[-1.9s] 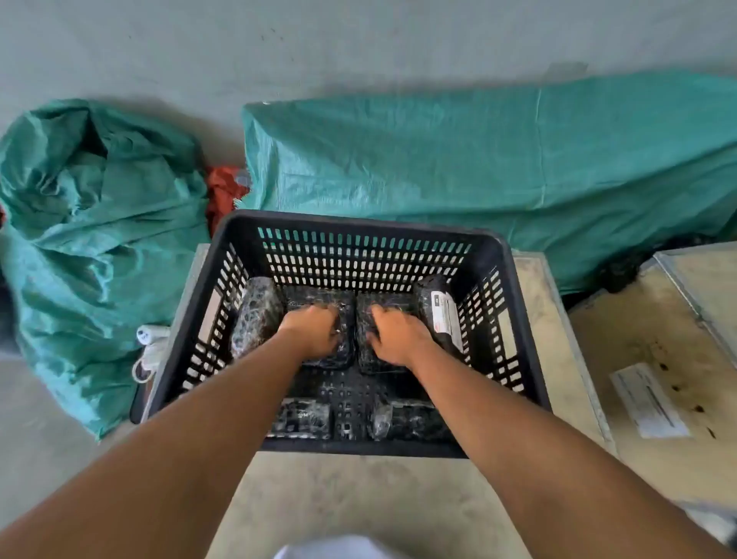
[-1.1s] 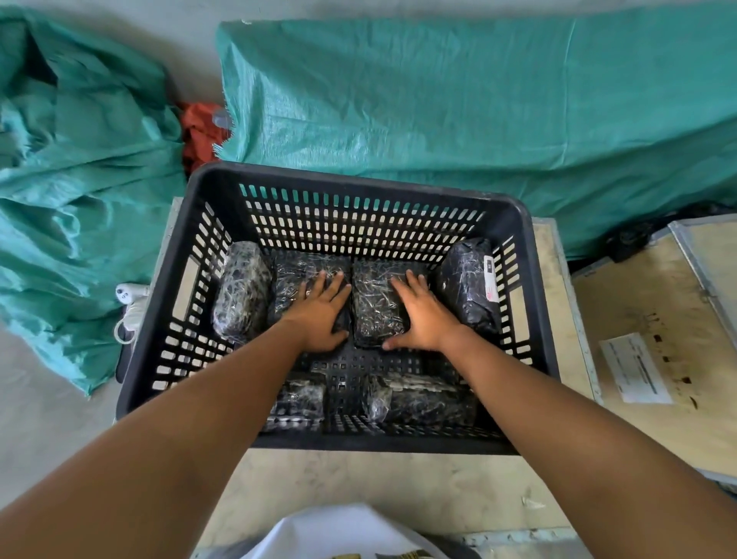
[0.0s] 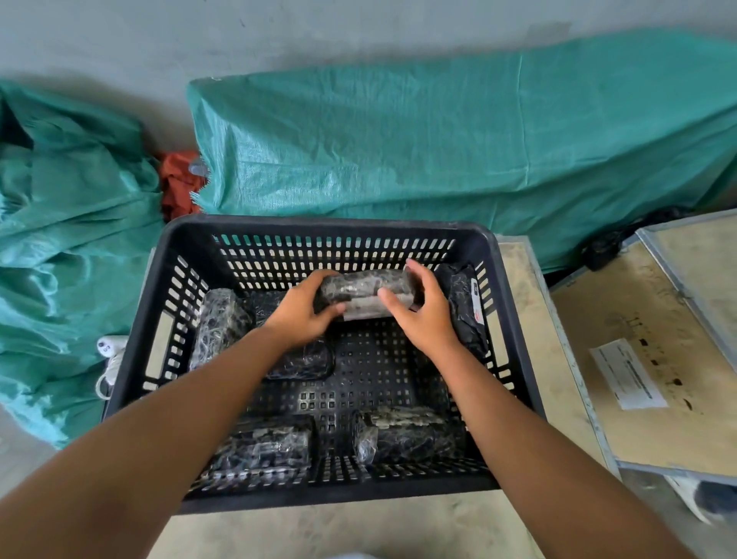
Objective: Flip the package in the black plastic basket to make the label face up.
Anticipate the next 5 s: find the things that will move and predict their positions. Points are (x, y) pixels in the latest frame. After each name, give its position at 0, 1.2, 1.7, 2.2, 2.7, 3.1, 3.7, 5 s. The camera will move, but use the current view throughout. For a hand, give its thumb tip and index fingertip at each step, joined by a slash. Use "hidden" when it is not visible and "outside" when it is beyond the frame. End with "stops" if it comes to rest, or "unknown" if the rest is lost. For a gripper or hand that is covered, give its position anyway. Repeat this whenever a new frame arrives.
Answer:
black wrapped package with white label: (368, 294) (375, 328) (374, 331) (376, 332) (378, 334) (377, 337) (400, 397) (400, 397)
black package with red-printed label: (465, 307) (465, 307) (465, 307) (435, 322) (439, 324) (432, 323) (435, 274) (384, 308)
left hand: (342, 307)/(336, 274) (363, 353)/(353, 286) (357, 356)/(350, 305) (370, 357)/(371, 300) (355, 371)/(366, 321) (357, 375)/(368, 322) (419, 346)/(410, 267) (377, 327)/(365, 266)
right hand: (380, 291)/(403, 260) (378, 353)/(389, 281) (387, 355)/(392, 301) (427, 311)/(420, 276) (423, 329)/(442, 290) (424, 323)/(434, 291) (437, 251)/(454, 227) (398, 332)/(413, 270)

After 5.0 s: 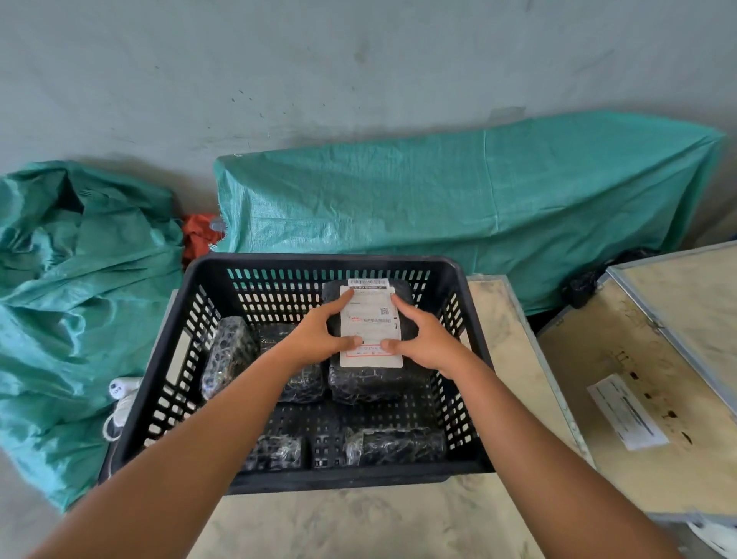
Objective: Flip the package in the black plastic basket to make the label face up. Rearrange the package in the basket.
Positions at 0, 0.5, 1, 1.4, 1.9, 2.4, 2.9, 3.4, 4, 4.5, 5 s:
black package with red-printed label: (370, 328) (363, 349) (365, 345) (366, 390) stops
bubble-wrapped package with barcode label: (395, 446) (395, 446) (395, 446) (395, 446) (386, 426) (389, 423) (376, 359) (380, 355) (372, 339) stops
left hand: (362, 341)/(352, 292) (352, 353)/(341, 313) (354, 339)/(346, 312) (375, 436)/(387, 399) (352, 445)/(382, 403) (361, 438)/(381, 364) (344, 327)/(319, 270) (362, 381)/(358, 326) (359, 364)/(345, 304) (359, 359)/(347, 298) (353, 351)/(340, 301)
right hand: (381, 346)/(393, 296) (374, 361)/(388, 318) (393, 347)/(403, 311) (413, 438)/(405, 402) (419, 443)/(409, 430) (416, 427)/(406, 403) (412, 373)/(414, 333) (412, 368)/(417, 320) (379, 354)/(393, 304) (380, 351)/(395, 305) (382, 342)/(400, 301)

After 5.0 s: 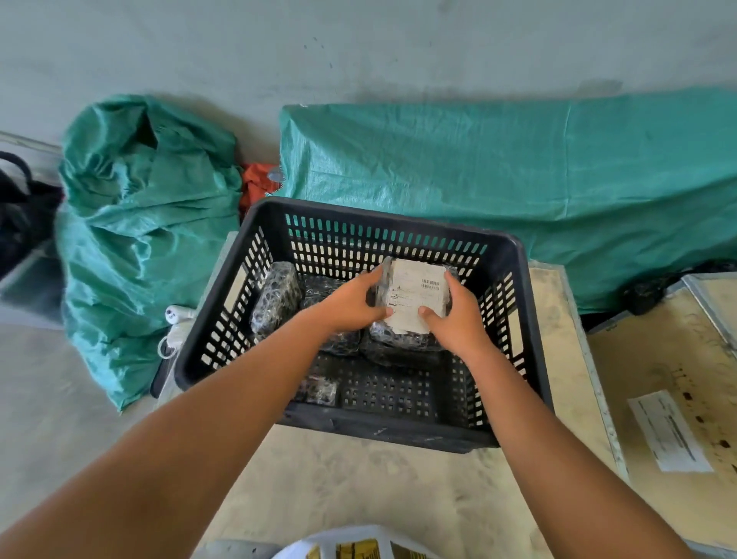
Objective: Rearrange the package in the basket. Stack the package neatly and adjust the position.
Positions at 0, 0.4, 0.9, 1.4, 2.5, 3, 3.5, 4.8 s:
black wrapped package with loose label: (330, 313) (330, 313) (330, 313) (320, 306) (327, 299) (312, 281) (321, 308) (326, 314)
bubble-wrapped package with barcode label: (276, 301) (276, 301) (276, 301) (257, 299) (247, 340) stops
left hand: (391, 315)/(384, 264) (273, 262)/(277, 229) (231, 302)/(237, 263) (226, 299)/(234, 266) (304, 301)/(307, 226) (299, 275)/(301, 243) (310, 317)/(305, 278) (302, 319)/(317, 287)
right hand: (421, 311)/(446, 273) (335, 302)/(349, 263) (304, 352)/(312, 300) (317, 354)/(318, 299) (358, 251)/(349, 226) (325, 297)/(350, 246) (326, 320)/(348, 285) (339, 336)/(349, 301)

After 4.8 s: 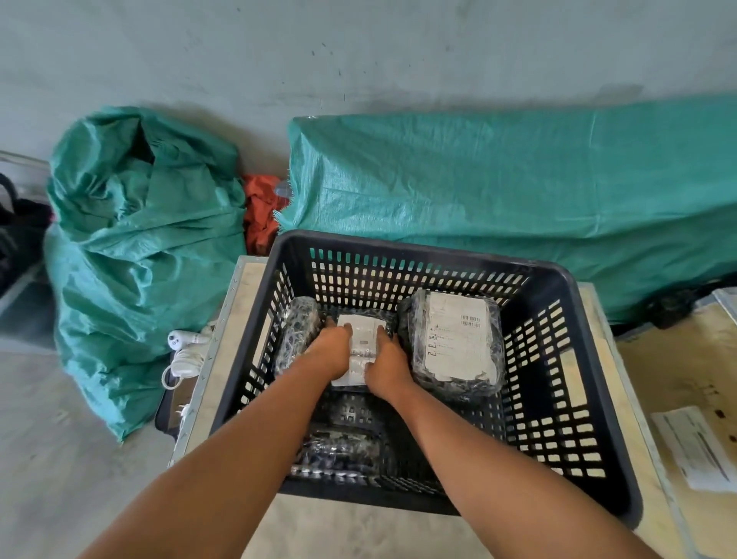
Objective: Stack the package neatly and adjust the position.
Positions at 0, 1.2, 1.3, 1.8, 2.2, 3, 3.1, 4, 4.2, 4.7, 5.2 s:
black wrapped package with loose label: (360, 348) (350, 381) stops
bubble-wrapped package with barcode label: (297, 335) (293, 355) (294, 357) (312, 356) (376, 352) (361, 306) (358, 316) (355, 331) (353, 332) (356, 373) (356, 373)
bubble-wrapped package with barcode label: (340, 451) (340, 451) (340, 451) (340, 451) (340, 451) (340, 451) (340, 451) (340, 451) (340, 451) (340, 451) (336, 435)
left hand: (334, 355)/(347, 317) (263, 359)/(254, 308) (262, 360)/(253, 308) (264, 358)/(251, 298) (330, 354)/(347, 287) (345, 318)/(348, 268) (343, 324)/(346, 276) (341, 337)/(343, 296) (342, 338)/(342, 297) (325, 394)/(341, 364) (304, 453)/(328, 419)
right hand: (374, 370)/(381, 330) (279, 357)/(296, 328) (283, 357)/(298, 325) (327, 353)/(327, 313) (425, 317)/(400, 275) (370, 316)/(388, 265) (369, 332)/(385, 277) (375, 346)/(385, 302) (372, 343)/(384, 303) (371, 397)/(368, 372) (364, 461)/(358, 443)

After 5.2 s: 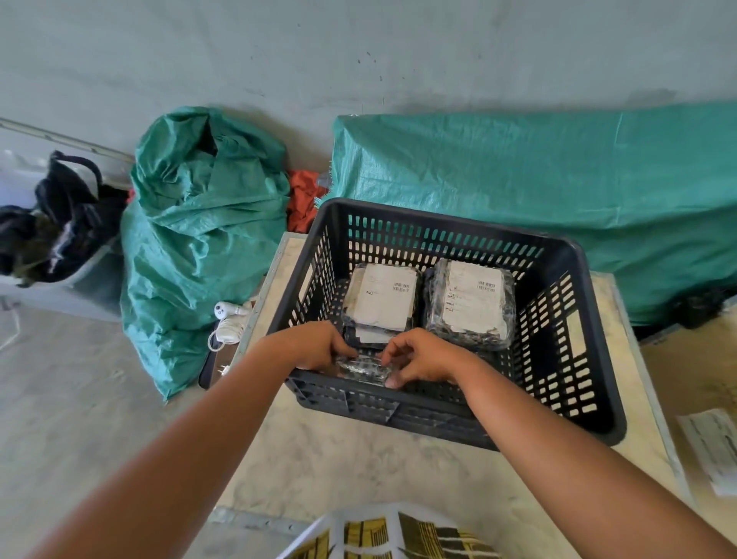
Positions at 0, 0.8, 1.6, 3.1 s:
bubble-wrapped package with barcode label: (363, 369) (377, 347) (401, 228) (388, 285)
left hand: (335, 377)/(357, 355) (355, 340)/(376, 304) (383, 217)/(383, 160) (369, 294)/(367, 252)
right hand: (385, 388)/(381, 371) (406, 331)/(393, 322) (439, 259)/(450, 206) (397, 293)/(416, 260)

